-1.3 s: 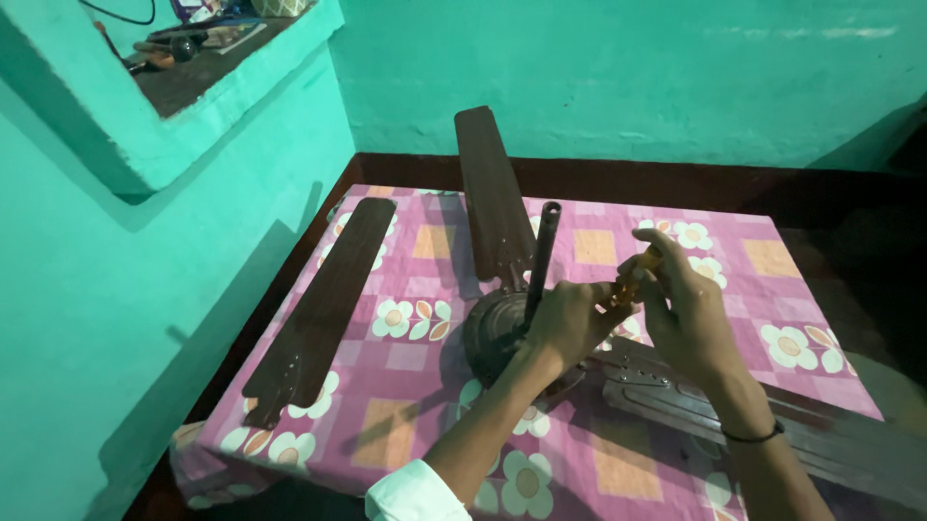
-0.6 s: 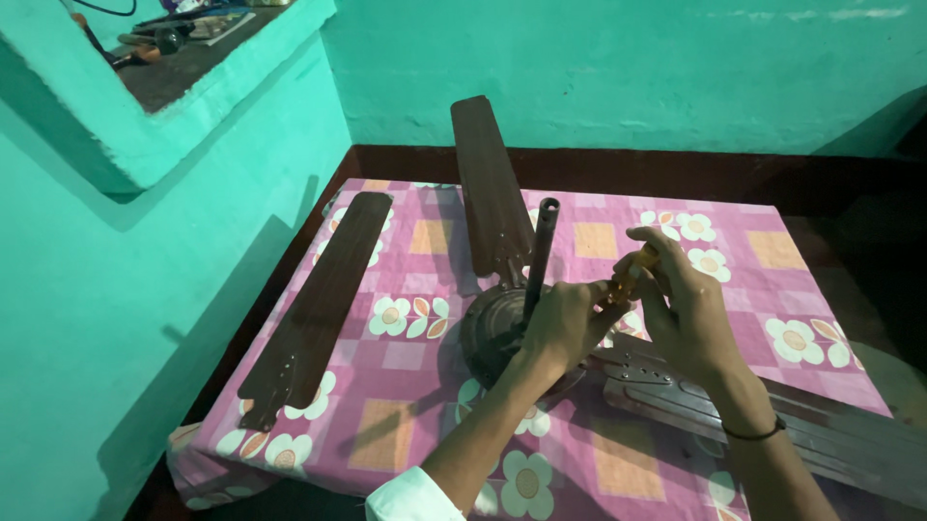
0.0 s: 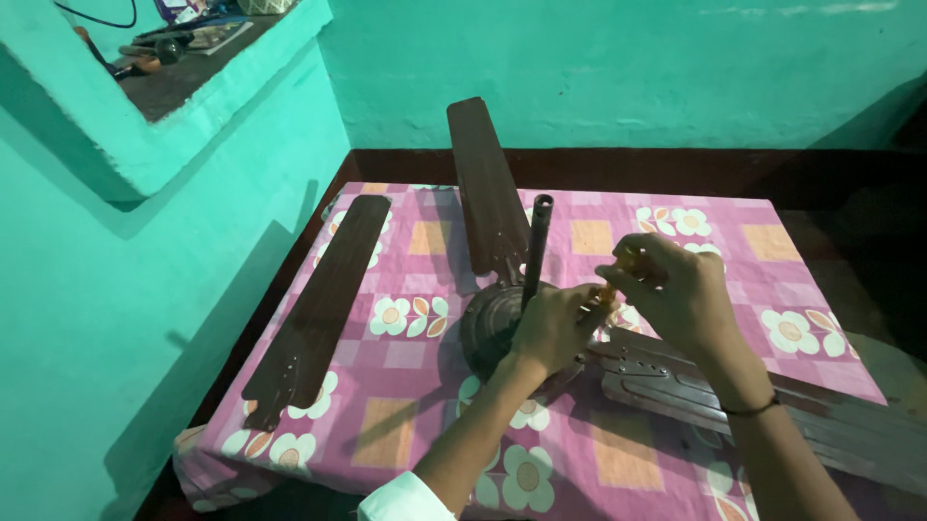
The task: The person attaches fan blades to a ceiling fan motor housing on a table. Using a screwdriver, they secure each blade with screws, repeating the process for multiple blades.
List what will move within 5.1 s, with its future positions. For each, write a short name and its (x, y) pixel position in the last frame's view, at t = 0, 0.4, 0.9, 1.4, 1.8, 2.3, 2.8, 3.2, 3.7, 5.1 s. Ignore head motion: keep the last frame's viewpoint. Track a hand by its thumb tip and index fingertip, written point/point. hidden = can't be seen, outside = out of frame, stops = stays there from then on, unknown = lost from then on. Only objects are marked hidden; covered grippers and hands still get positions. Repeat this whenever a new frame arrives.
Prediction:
yellow-handled screwdriver: (607, 294) (603, 287) (598, 278) (602, 291) (612, 284) (611, 283) (595, 292) (604, 299) (605, 298) (666, 320)
left hand: (618, 297)/(610, 300) (605, 302)/(600, 301) (610, 289)/(606, 280) (615, 290)/(618, 275) (618, 288)/(618, 277) (614, 292)/(621, 286) (600, 301)/(598, 306) (591, 340)/(585, 335) (590, 338)/(588, 333) (634, 397)/(599, 324)
right hand: (608, 273)/(623, 248) (620, 262)/(615, 234) (620, 259)/(614, 234) (607, 259)/(633, 255) (615, 258)/(623, 246) (613, 265)/(629, 253) (597, 265)/(613, 257) (606, 264)/(624, 261) (615, 260)/(628, 259) (677, 261)/(697, 239)

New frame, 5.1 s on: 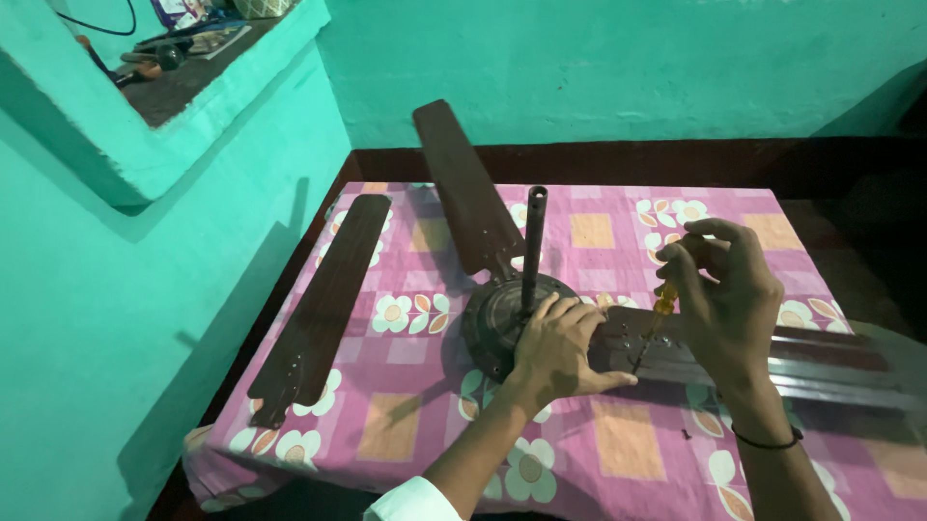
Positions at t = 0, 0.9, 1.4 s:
left hand: (633, 387)/(597, 316) (640, 332)/(590, 288) (589, 340)/(590, 315)
right hand: (672, 250)/(691, 229) (665, 258)/(674, 235) (678, 251)/(690, 231)

